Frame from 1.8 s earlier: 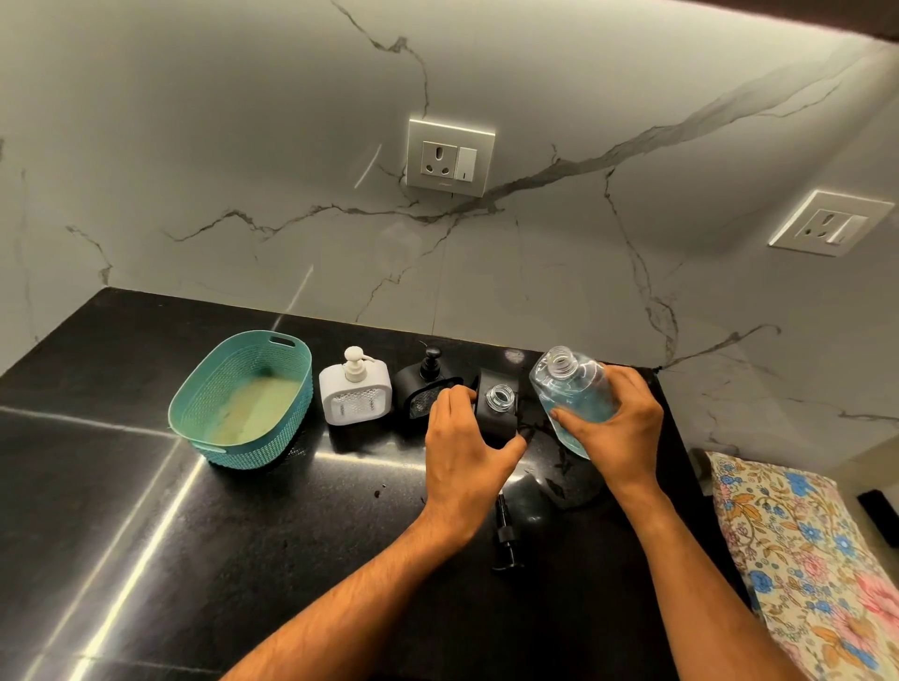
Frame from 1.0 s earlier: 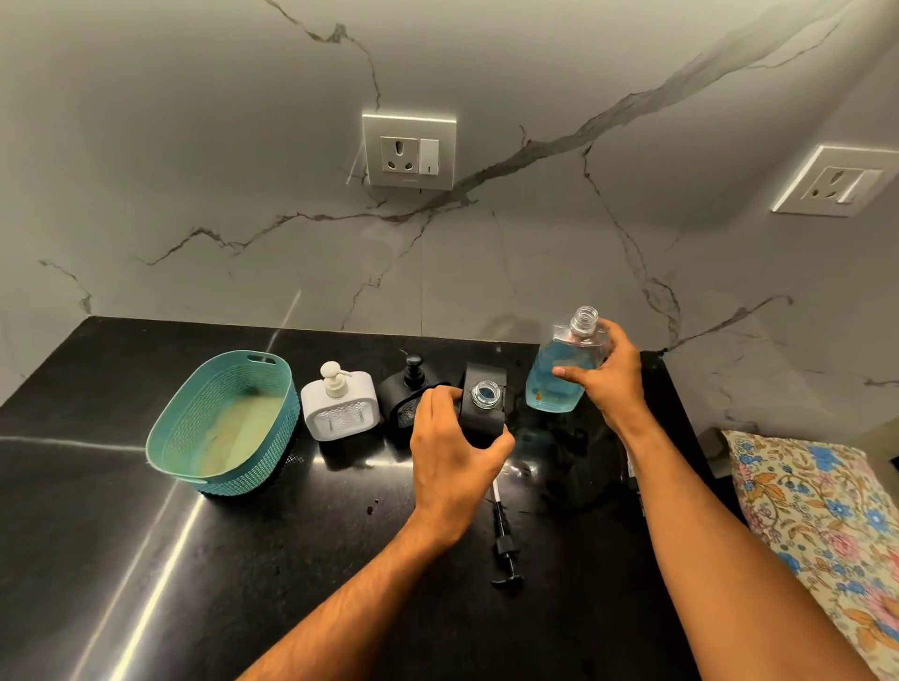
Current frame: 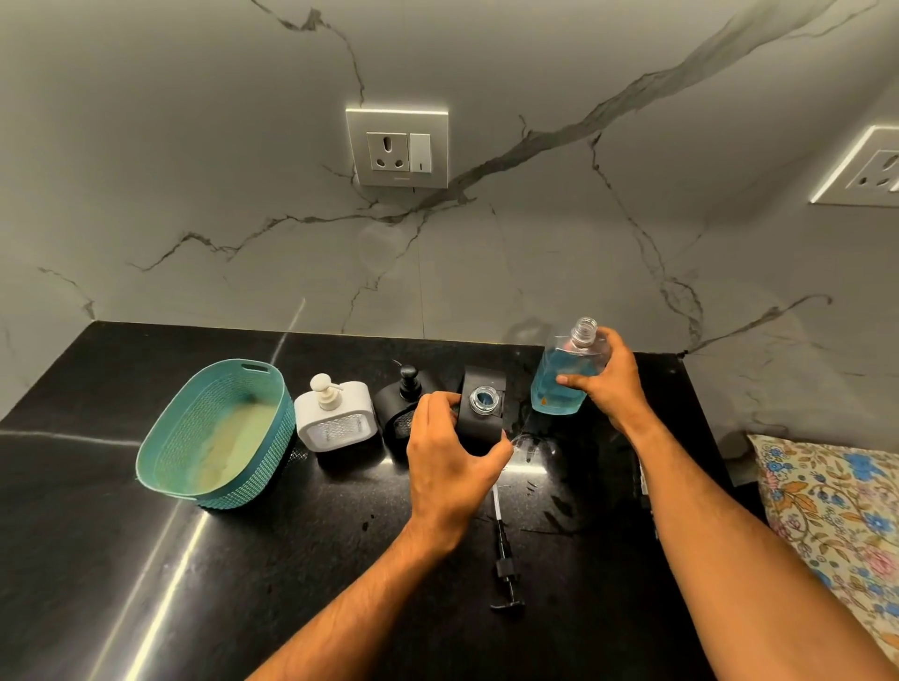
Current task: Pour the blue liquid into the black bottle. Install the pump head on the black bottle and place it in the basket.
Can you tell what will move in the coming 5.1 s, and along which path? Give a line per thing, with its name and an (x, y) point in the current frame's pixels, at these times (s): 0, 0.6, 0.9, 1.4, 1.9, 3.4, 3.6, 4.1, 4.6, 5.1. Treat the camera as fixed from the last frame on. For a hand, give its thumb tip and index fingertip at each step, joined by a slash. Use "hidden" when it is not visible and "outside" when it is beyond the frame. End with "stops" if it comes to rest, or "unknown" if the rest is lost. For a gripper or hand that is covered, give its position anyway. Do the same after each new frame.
black dispenser bottle: (480, 409) (481, 416) (475, 438) (457, 498) (438, 507) (442, 491) (447, 487) (446, 475) (447, 462) (448, 462)
black pump head: (504, 569) (504, 569) (504, 569) (501, 570) (541, 506) (464, 463) (468, 458) (467, 444) (468, 432) (473, 433)
left hand: (507, 435)/(471, 410) (507, 443)/(470, 415) (501, 466)/(464, 439) (480, 523)/(444, 496) (461, 535)/(427, 504) (466, 511)/(433, 488) (473, 511)/(438, 484) (468, 500)/(436, 472) (474, 485)/(440, 456) (474, 481)/(442, 461)
right hand: (554, 384)/(583, 335) (572, 377)/(616, 330) (594, 400)/(608, 394) (490, 551)/(525, 543) (526, 523)/(544, 511) (442, 503)/(469, 419) (454, 493)/(465, 423) (437, 477)/(473, 452) (444, 472)/(468, 407) (455, 461)/(456, 428)

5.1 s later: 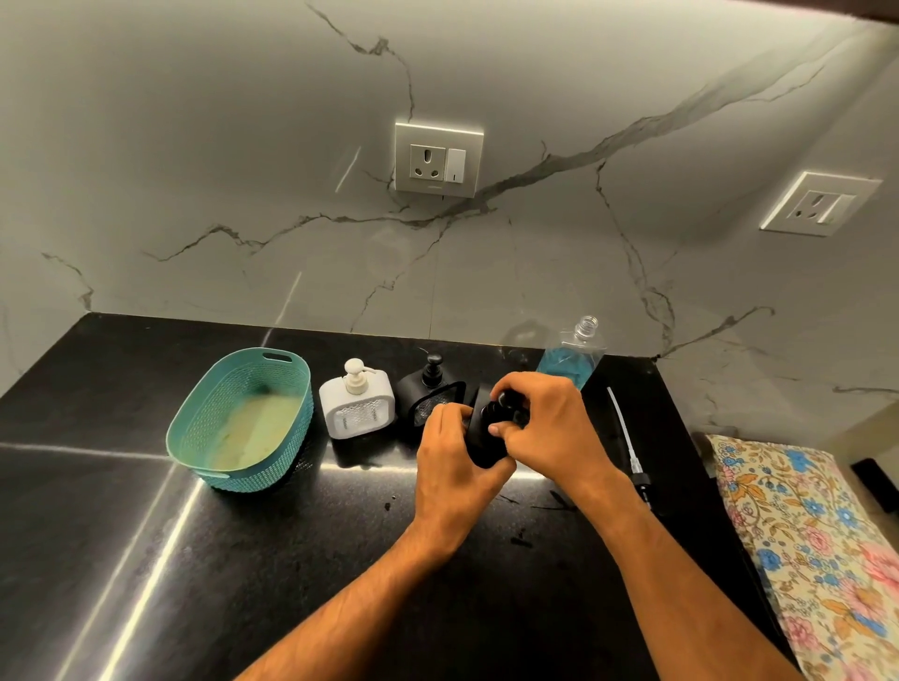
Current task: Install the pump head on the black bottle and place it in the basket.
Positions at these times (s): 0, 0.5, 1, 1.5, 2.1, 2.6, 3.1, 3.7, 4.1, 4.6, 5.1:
black dispenser bottle: (486, 430) (479, 427) (459, 428) (375, 407) (219, 385) (196, 393) (214, 420) (221, 434) (219, 434) (230, 444) (230, 444)
black pump head: (507, 404) (499, 398) (476, 397) (387, 375) (238, 355) (214, 357) (225, 403) (219, 419) stops
left hand: (508, 446)/(481, 428) (506, 436)/(474, 424) (488, 439)/(453, 421) (409, 416)/(366, 399) (248, 399)/(216, 396) (243, 419)/(145, 383) (262, 442)/(182, 408) (244, 460)/(202, 421) (239, 460)/(201, 423) (271, 453)/(181, 405) (411, 426)/(369, 371)
right hand: (493, 428)/(495, 398) (474, 415)/(495, 393) (447, 416)/(472, 393) (382, 422)/(391, 352) (200, 399)/(241, 364) (202, 407)/(213, 381) (224, 445)/(231, 428) (221, 455)/(224, 434) (215, 457)/(221, 427) (239, 451)/(257, 386) (395, 406)/(410, 361)

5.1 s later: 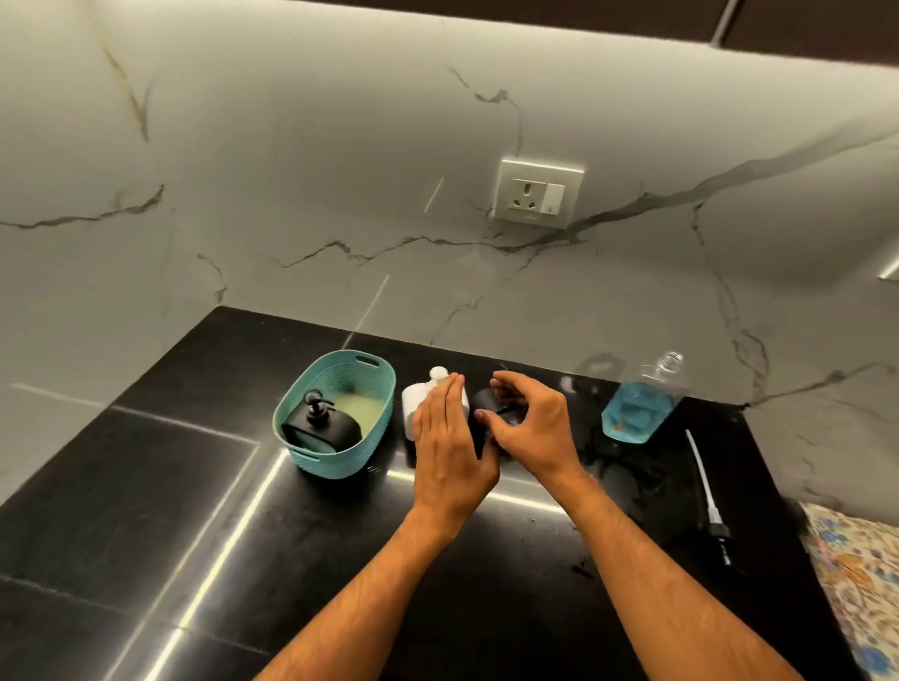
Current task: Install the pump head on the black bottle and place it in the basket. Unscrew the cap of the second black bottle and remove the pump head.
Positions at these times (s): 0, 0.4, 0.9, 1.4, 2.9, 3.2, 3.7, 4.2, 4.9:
black dispenser bottle: (494, 409) (494, 409) (513, 407) (532, 412) (559, 454) (559, 452) (559, 450) (558, 451) (541, 435)
black pump head: (508, 384) (508, 384) (507, 384) (531, 390) (580, 421) (577, 419) (575, 417) (577, 408) (638, 396)
left hand: (489, 435)/(456, 378) (520, 434)/(486, 383) (505, 414)/(487, 383) (520, 421)/(511, 387) (559, 457)/(559, 424) (554, 456)/(559, 423) (560, 454)/(557, 421) (556, 459)/(554, 422) (539, 444)/(528, 410)
right hand: (476, 413)/(493, 374) (533, 422)/(551, 383) (528, 420)/(527, 377) (555, 422)/(545, 384) (563, 442)/(567, 393) (563, 439)/(565, 399) (556, 426)/(569, 381) (561, 424)/(568, 375) (618, 400)/(633, 368)

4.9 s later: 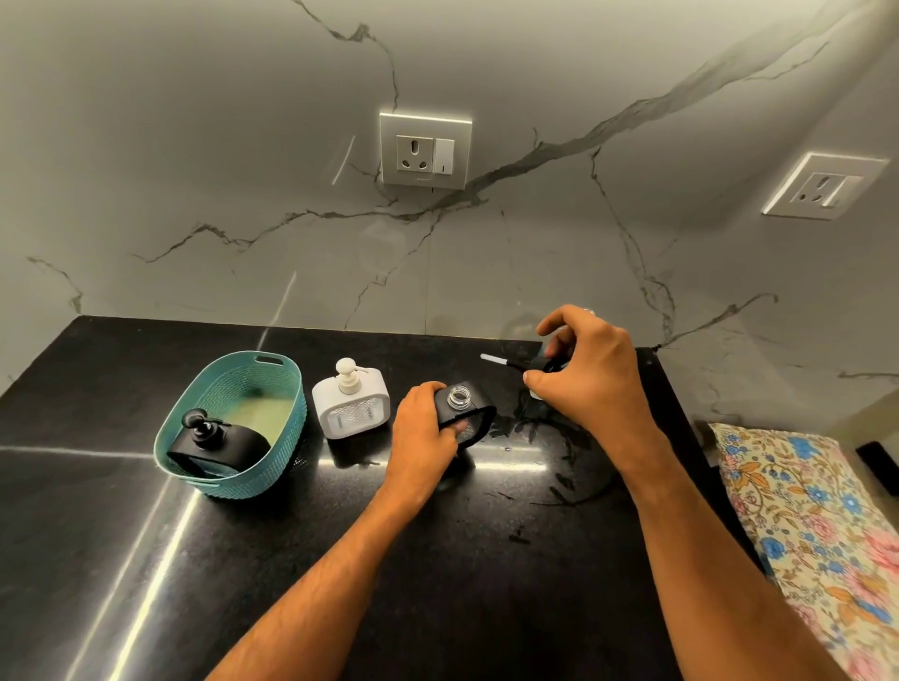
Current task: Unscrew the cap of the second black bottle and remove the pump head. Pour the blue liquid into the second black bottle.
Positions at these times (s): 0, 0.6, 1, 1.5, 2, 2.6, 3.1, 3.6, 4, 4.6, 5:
clear bottle of blue liquid: (568, 359) (568, 359) (568, 359) (568, 359) (568, 359) (568, 358) (567, 364) (565, 365) (536, 375) (531, 400) (529, 400)
black dispenser bottle: (464, 416) (456, 418) (460, 416) (464, 409) (478, 376) (485, 360) (486, 361) (470, 374) (454, 394) (436, 410) (427, 413)
black pump head: (548, 368) (520, 468) (519, 471) (522, 467) (541, 499) stops
left hand: (462, 425)/(448, 391) (459, 430)/(440, 403) (468, 426)/(444, 402) (477, 418)/(450, 398) (491, 384)/(464, 366) (500, 369)/(470, 353) (505, 369)/(478, 363) (486, 383)/(456, 377) (477, 405)/(441, 392) (460, 420)/(421, 405) (452, 423)/(413, 409)
right hand: (530, 373)/(541, 338) (514, 490)/(521, 482) (509, 496)/(519, 474) (506, 477)/(527, 457) (573, 382)/(607, 359) (559, 375)/(581, 335) (553, 376)/(575, 349) (540, 374)/(572, 353) (519, 386)/(544, 353) (512, 410)/(522, 359) (510, 413)/(517, 361)

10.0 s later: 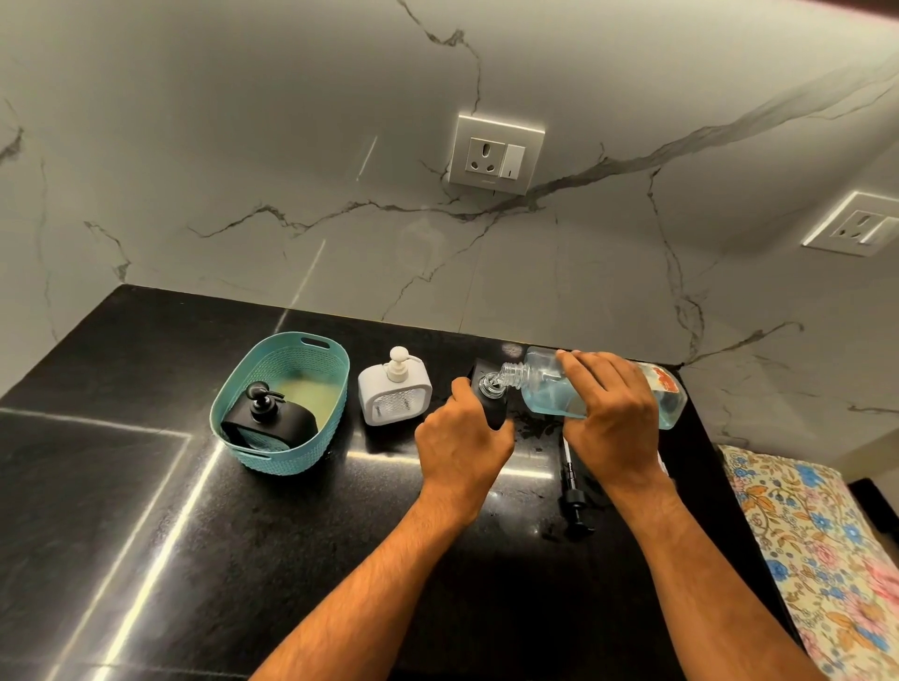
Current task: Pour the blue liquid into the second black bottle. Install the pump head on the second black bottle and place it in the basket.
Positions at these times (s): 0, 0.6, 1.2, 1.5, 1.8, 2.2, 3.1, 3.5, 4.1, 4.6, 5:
clear bottle of blue liquid: (596, 388) (585, 373) (629, 341) (624, 329) (616, 334) (609, 337) (623, 349) stops
black dispenser bottle: (490, 396) (498, 387) (515, 373) (524, 368) (526, 363) (528, 365) (535, 402) (533, 416) (526, 425) (524, 432) (531, 434)
black pump head: (573, 500) (573, 500) (573, 500) (573, 500) (573, 500) (573, 500) (570, 480) (577, 483) (625, 395) (602, 391) (577, 391)
left hand: (515, 410)/(475, 394) (517, 403)/(484, 381) (529, 385)/(504, 367) (540, 380)/(512, 358) (541, 375)/(513, 354) (543, 378)/(515, 356) (552, 415)/(520, 390) (551, 431)/(518, 403) (545, 441)/(509, 419) (546, 447)/(507, 423) (547, 450)/(515, 428)
right hand: (574, 403)/(571, 353) (560, 398)/(583, 358) (583, 368)/(615, 323) (582, 360)/(606, 318) (575, 365)/(597, 325) (572, 365)/(592, 322) (561, 486)/(591, 464) (574, 497)/(590, 482) (614, 402)/(621, 379) (584, 405)/(595, 378) (563, 408)/(569, 378)

